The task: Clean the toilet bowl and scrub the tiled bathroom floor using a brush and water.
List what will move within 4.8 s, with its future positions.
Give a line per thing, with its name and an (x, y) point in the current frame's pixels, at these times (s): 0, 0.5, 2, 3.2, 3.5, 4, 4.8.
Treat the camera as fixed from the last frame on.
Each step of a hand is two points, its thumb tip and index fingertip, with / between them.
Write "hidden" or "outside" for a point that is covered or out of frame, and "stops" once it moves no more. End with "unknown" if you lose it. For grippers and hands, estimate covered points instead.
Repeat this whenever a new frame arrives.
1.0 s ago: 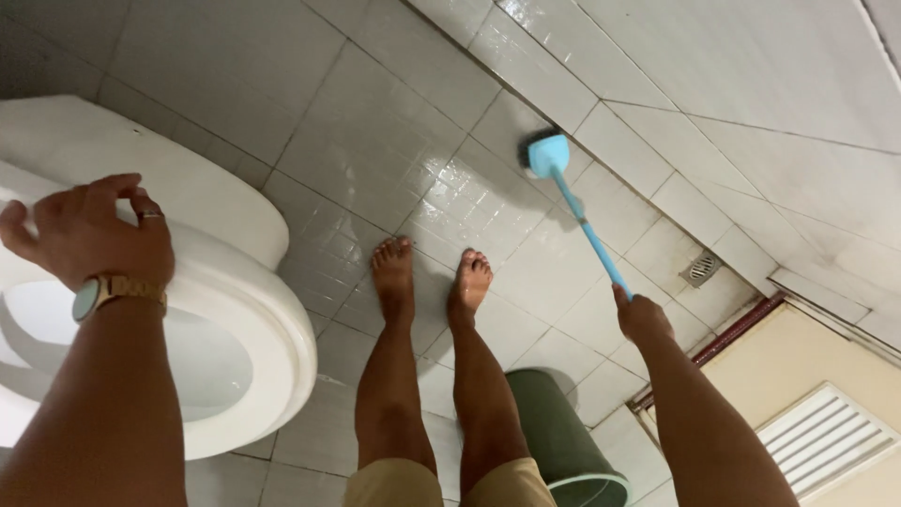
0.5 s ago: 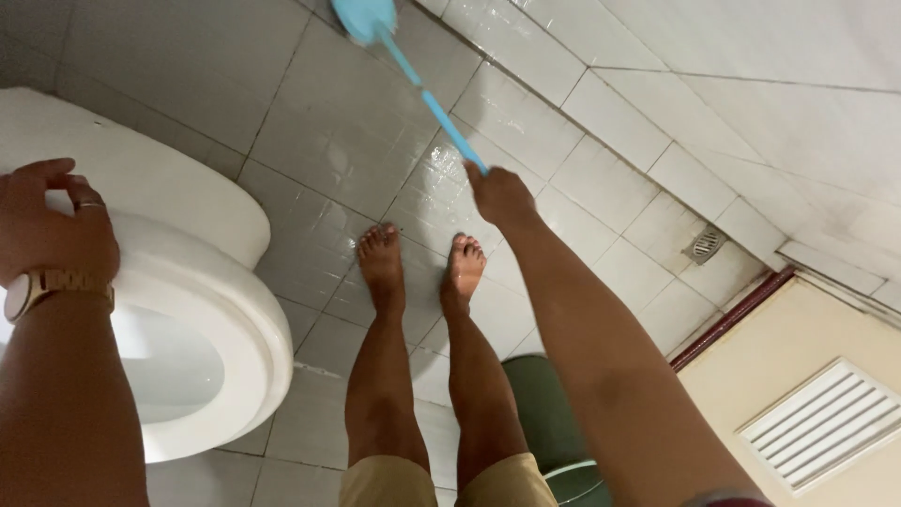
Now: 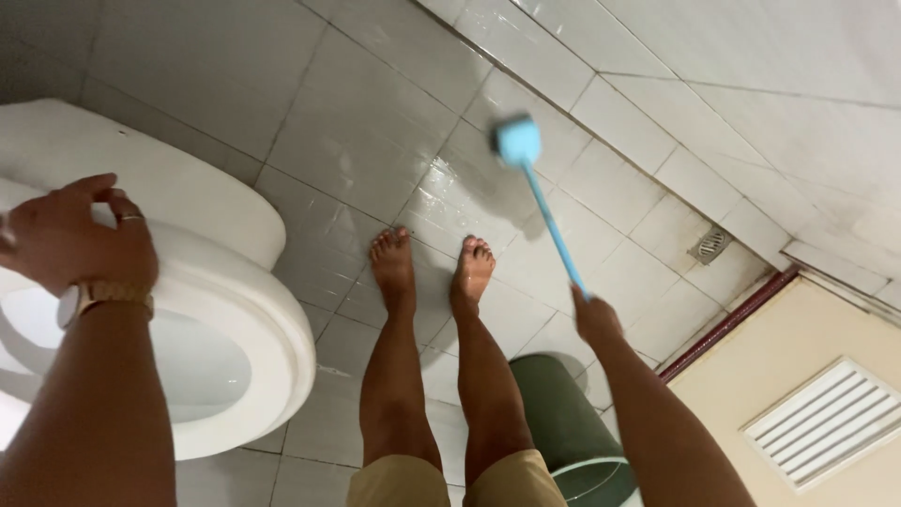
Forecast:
light blue long-handled scrub brush: (543, 206) (420, 88) (363, 139) (641, 311) (586, 246) (546, 225) (513, 197)
left hand: (102, 205)/(102, 200) (119, 203)/(122, 202) (119, 198)/(121, 185) (472, 252)/(461, 234) (510, 275)/(492, 257) (513, 289)/(480, 276) (473, 248)/(462, 230)
right hand: (580, 305)/(576, 281) (475, 200)/(471, 182) (440, 226)/(461, 229) (568, 288)/(544, 300) (557, 284)/(562, 289) (563, 286)/(588, 289) (527, 273)/(524, 296)

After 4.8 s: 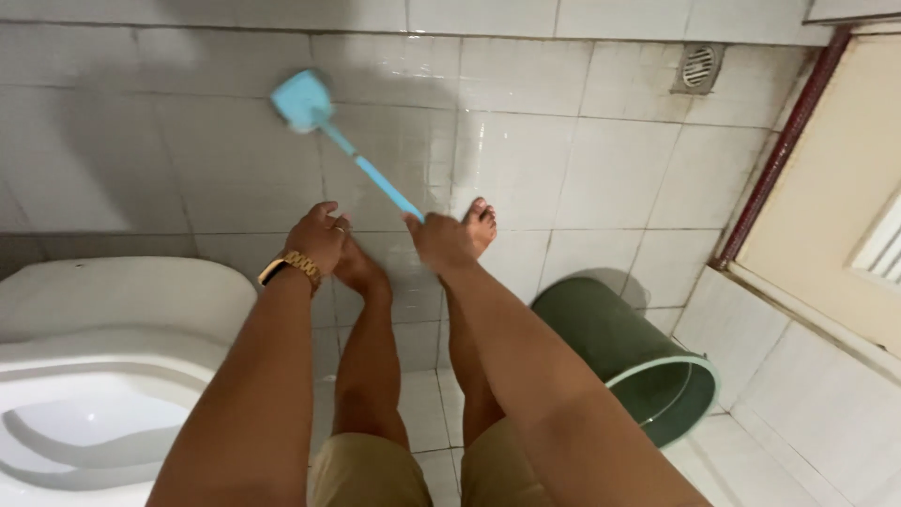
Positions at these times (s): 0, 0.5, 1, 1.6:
light blue long-handled scrub brush: (352, 154) (526, 96) (344, 92) (396, 109)
left hand: (339, 223)/(331, 210) (149, 311)/(128, 294) (139, 323)/(118, 313) (126, 316)/(116, 310)
right hand: (410, 220)/(434, 243) (549, 166)/(561, 203) (383, 169)/(406, 207) (419, 191)/(430, 234)

